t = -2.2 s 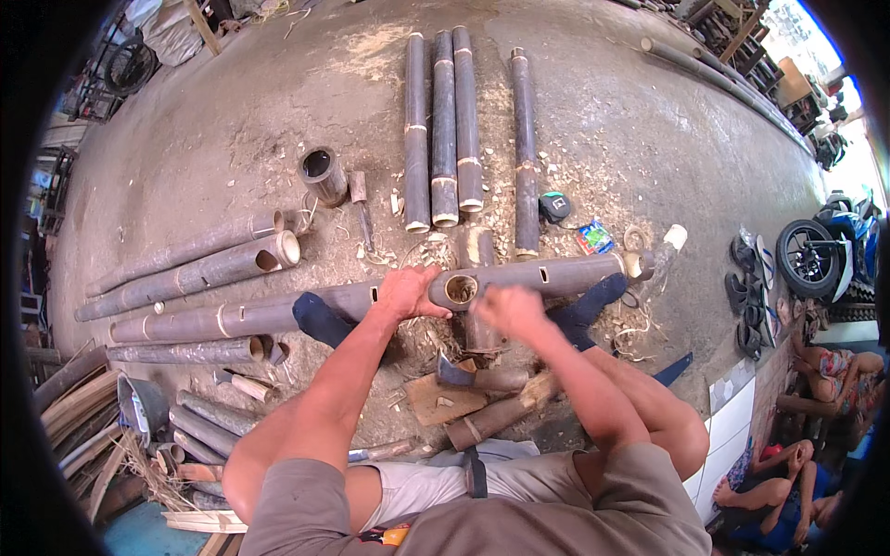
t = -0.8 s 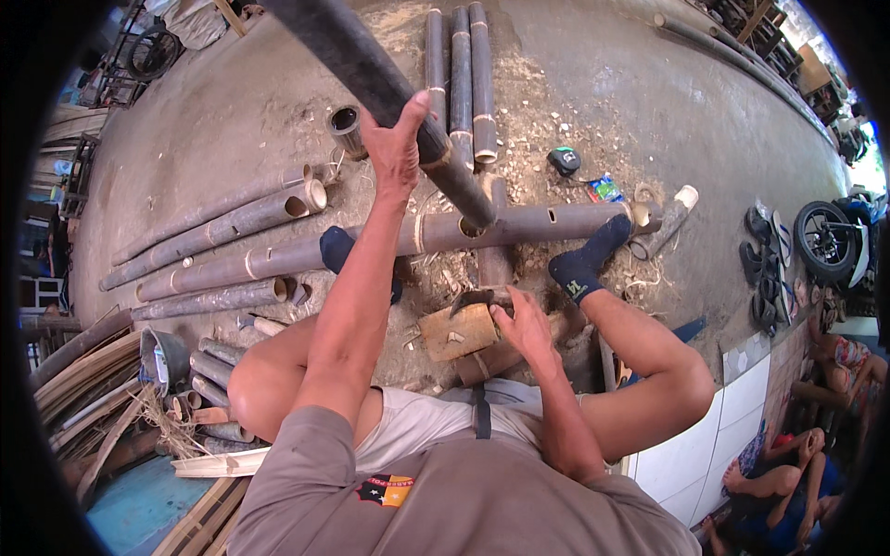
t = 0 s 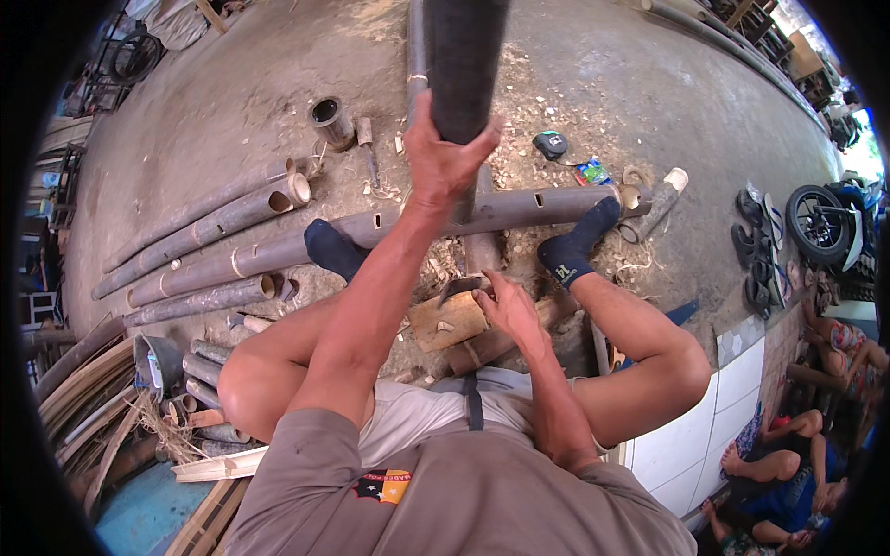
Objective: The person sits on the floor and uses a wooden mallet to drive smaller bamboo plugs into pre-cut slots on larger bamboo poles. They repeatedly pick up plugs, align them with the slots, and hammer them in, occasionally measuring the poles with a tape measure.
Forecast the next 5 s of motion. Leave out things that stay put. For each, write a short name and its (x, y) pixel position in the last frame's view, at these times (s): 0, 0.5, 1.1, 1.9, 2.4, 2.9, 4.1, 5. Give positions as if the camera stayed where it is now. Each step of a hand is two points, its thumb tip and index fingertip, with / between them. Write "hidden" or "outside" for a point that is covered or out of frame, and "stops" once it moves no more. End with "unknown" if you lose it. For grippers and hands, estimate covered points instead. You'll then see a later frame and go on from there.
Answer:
short dark bamboo pole: (460, 83) (449, 65) (480, 70) (472, 96) stops
wooden-handled carving knife: (476, 286) (476, 286) (476, 286) (485, 283) (468, 263) (435, 130) (467, 156) (422, 172)
left hand: (502, 121)/(458, 98) (495, 105)/(452, 91) (452, 242)/(430, 210) (447, 245)/(442, 202) (460, 198)/(448, 191) (450, 116)/(480, 159) (499, 160)/(507, 200) (415, 184)/(439, 194)
right hand: (478, 294)/(487, 273) (469, 252)/(497, 215) (488, 137)/(503, 141) (512, 285)/(516, 266) (496, 289)/(515, 274) (459, 108)/(456, 108) (493, 140)/(491, 148) (394, 164)/(412, 154)

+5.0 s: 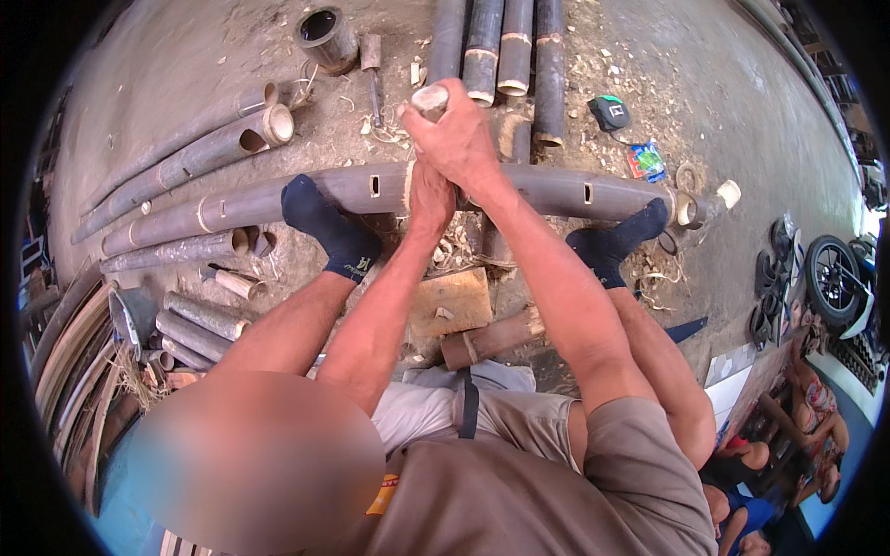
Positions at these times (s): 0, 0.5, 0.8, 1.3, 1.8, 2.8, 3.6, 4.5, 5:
wooden-handled carving knife: (448, 142) (525, 134) (489, 137) (439, 156) (462, 134) (520, 145) (479, 136) (503, 132) (555, 166)
left hand: (431, 144)/(460, 152) (516, 110)/(508, 156) (490, 112)/(492, 151) (439, 166)/(453, 164) (432, 112)/(480, 129) (513, 105)/(521, 163) (482, 124)/(485, 145) (494, 111)/(506, 138) (594, 115)/(563, 135)
right hand: (405, 111)/(431, 96) (529, 76)/(526, 87) (475, 76)/(477, 85) (379, 148)/(385, 150) (419, 101)/(432, 90) (522, 89)/(543, 89) (458, 80)/(457, 87) (488, 73)/(504, 80) (558, 162)/(580, 122)

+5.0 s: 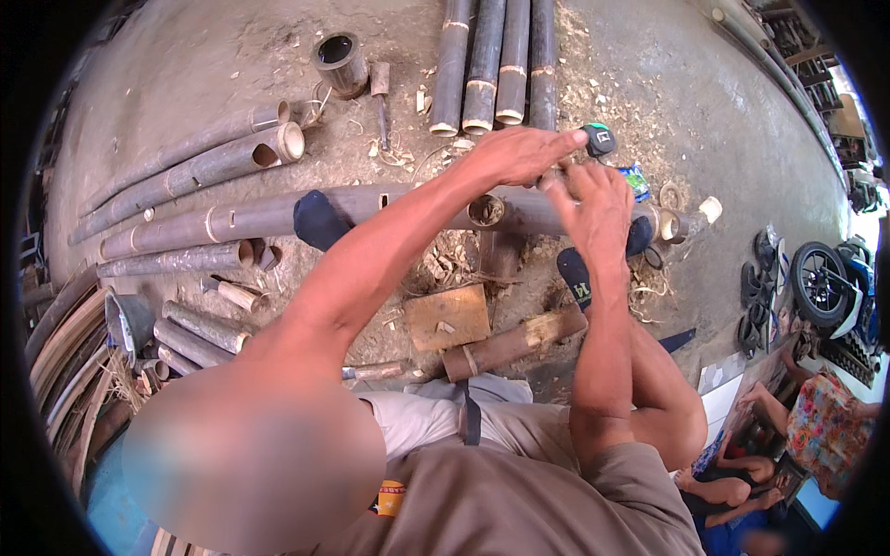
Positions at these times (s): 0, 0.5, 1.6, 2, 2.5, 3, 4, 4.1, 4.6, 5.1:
short dark bamboo pole: (542, 64) (542, 64) (542, 64) (542, 64) (542, 64) (542, 64) (524, 56) (485, 84) (440, 6) (569, 78)
wooden-handled carving knife: (551, 186) (494, 248) (524, 223) (485, 250) (519, 296) (533, 283) stops
left hand: (585, 141)/(557, 160) (465, 233)/(479, 178) (482, 233)/(467, 187) (467, 233)/(449, 189) (466, 235)/(455, 185) (467, 237)/(453, 187) (485, 89)/(490, 111) (486, 57)/(478, 71) (501, 86)/(475, 70) (583, 160)/(532, 97)
right hand: (552, 184)/(573, 147) (467, 253)/(482, 242) (515, 242)/(521, 231) (464, 248)/(468, 246) (497, 283)/(507, 280) (543, 209)/(559, 212) (458, 270)/(480, 243) (449, 304)/(479, 267) (478, 310)/(493, 284) (496, 348)/(504, 313)

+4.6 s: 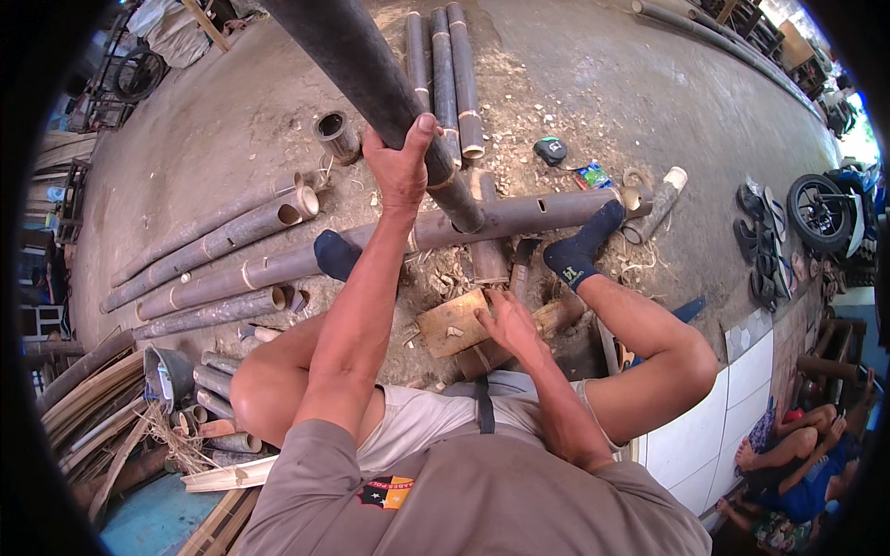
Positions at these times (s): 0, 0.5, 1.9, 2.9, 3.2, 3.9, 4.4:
short dark bamboo pole: (373, 76) (442, 88) (471, 9) (480, 75) (470, 74) (463, 106) (501, 80)
frayed bamboo mallet: (520, 338) (520, 337) hidden (758, 90) (742, 97) (503, 316) (503, 316)
left hand: (424, 112)/(413, 110) (488, 139)/(450, 115) (498, 95)/(455, 71) (507, 106)/(460, 76) (504, 125)/(463, 100) (484, 174)/(469, 161) (511, 150)/(484, 132)
right hand: (479, 312)/(489, 289) (510, 354)/(510, 321) (812, 167)/(801, 111) (863, 255)/(873, 221) (719, 109)/(729, 87) (516, 205)/(544, 168) (457, 84)/(469, 54)

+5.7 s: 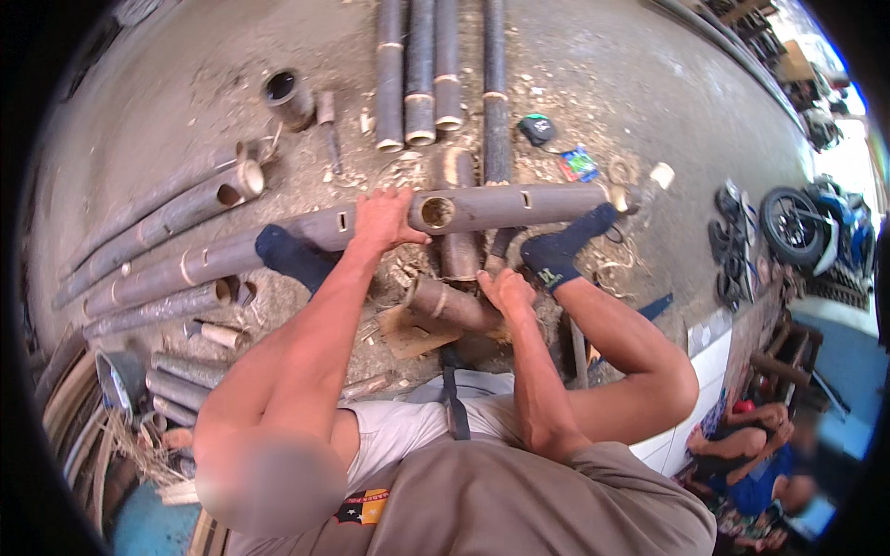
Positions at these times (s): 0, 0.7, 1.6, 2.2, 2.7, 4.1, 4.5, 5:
wooden-handled carving knife: (496, 259) (516, 277) (397, 169) (451, 160) (493, 210) (456, 169) (382, 219) (464, 173)
left hand: (425, 243)/(406, 199) (428, 242)/(411, 194) (371, 167)/(413, 162) (446, 135)/(465, 157) (524, 205)/(517, 209) (461, 134)/(458, 168) (365, 224)/(379, 206) (463, 143)/(480, 182)
right hand: (477, 273)/(503, 280) (526, 283)/(533, 262) (350, 174)/(360, 173) (425, 122)/(433, 131) (533, 186)/(525, 193) (459, 119)/(455, 126) (337, 223)/(339, 217) (469, 122)/(474, 132)

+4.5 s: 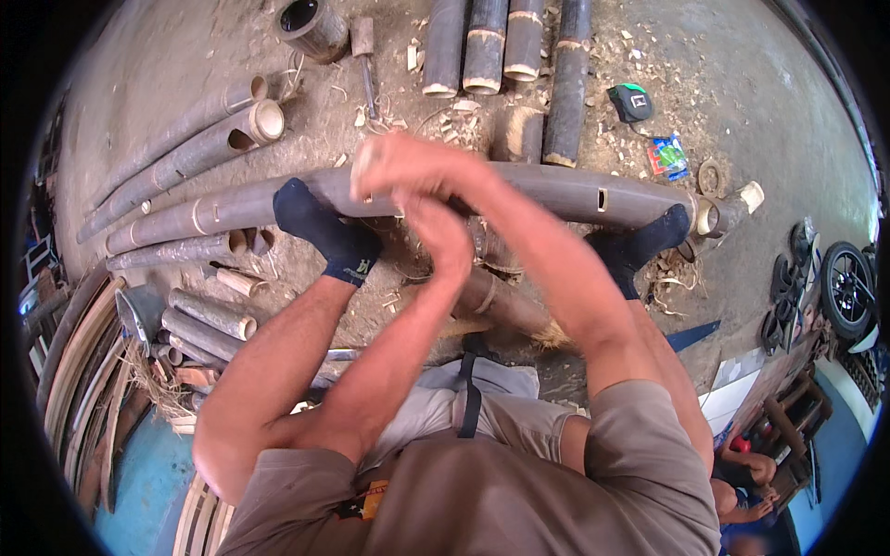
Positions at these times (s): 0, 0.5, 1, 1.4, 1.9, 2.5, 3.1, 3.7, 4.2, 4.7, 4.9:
wooden-handled carving knife: (414, 192) (536, 146) (548, 156) (468, 139) (501, 136) (548, 194) (487, 236) (538, 187) (499, 232) (434, 194) (478, 234)
left hand: (394, 192)/(417, 165) (535, 102)/(549, 154) (562, 129)/(538, 175) (468, 114)/(476, 142) (481, 96)/(511, 146) (613, 139)/(565, 152) (486, 210)/(474, 157) (508, 198)/(469, 168) (474, 217)/(455, 168) (454, 168)/(449, 160) (472, 199)/(455, 159)
right hand: (360, 186)/(366, 175) (547, 75)/(551, 88) (583, 105)/(587, 111) (424, 78)/(429, 84) (463, 64)/(474, 77) (540, 225)/(573, 193) (464, 235)/(482, 223) (531, 219)/(537, 196) (479, 247)/(486, 240) (451, 148)/(441, 155) (479, 202)/(472, 213)

